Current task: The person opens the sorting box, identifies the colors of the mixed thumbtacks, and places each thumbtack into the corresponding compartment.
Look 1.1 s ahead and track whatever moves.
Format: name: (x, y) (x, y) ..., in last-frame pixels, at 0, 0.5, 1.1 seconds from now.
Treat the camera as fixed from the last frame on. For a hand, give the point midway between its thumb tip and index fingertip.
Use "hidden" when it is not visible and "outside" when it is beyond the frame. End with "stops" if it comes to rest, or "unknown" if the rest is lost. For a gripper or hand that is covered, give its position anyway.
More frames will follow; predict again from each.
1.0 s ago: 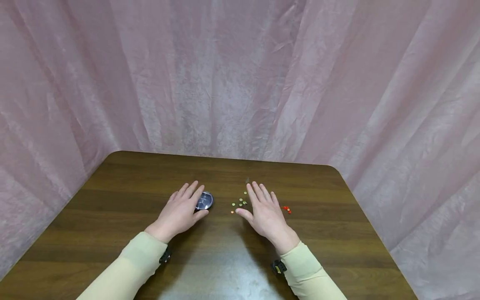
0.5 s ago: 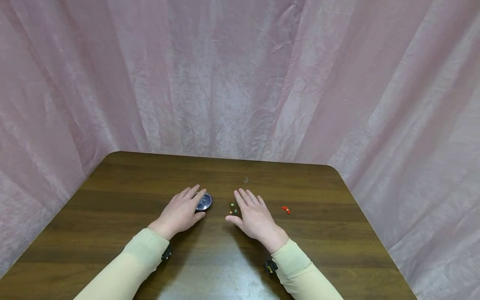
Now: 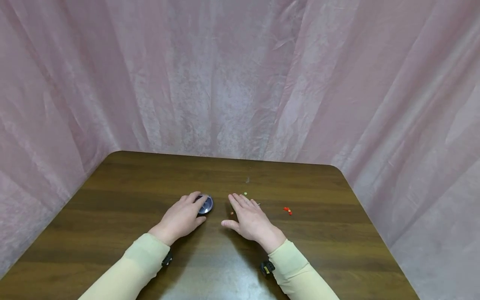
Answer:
round blue sorting box with clear lid: (204, 204) (211, 211) (218, 215)
left hand: (205, 206) (210, 212) (215, 218)

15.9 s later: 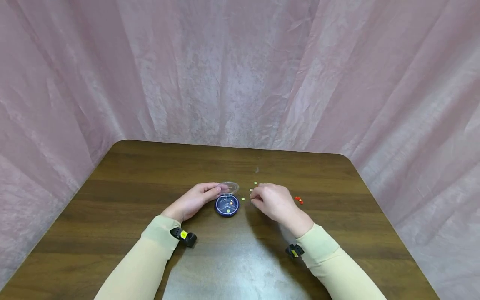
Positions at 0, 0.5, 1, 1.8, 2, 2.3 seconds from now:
light green thumbtack: hidden (267, 208) (266, 207) (259, 201) (250, 195) (250, 184)
right hand: (250, 200) (268, 204) (268, 205) (259, 201) (249, 197) (248, 188)

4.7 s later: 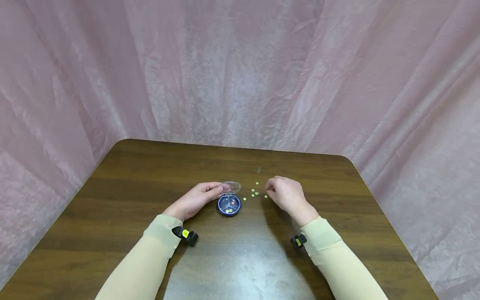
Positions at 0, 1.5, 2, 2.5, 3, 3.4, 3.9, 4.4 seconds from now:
light green thumbtack: hidden (270, 197) (270, 197) (265, 193) (255, 183) (262, 179) (247, 190) (233, 204)
right hand: (266, 192) (269, 194) (270, 197) (264, 191) (253, 184) (259, 181) (245, 191) (233, 204)

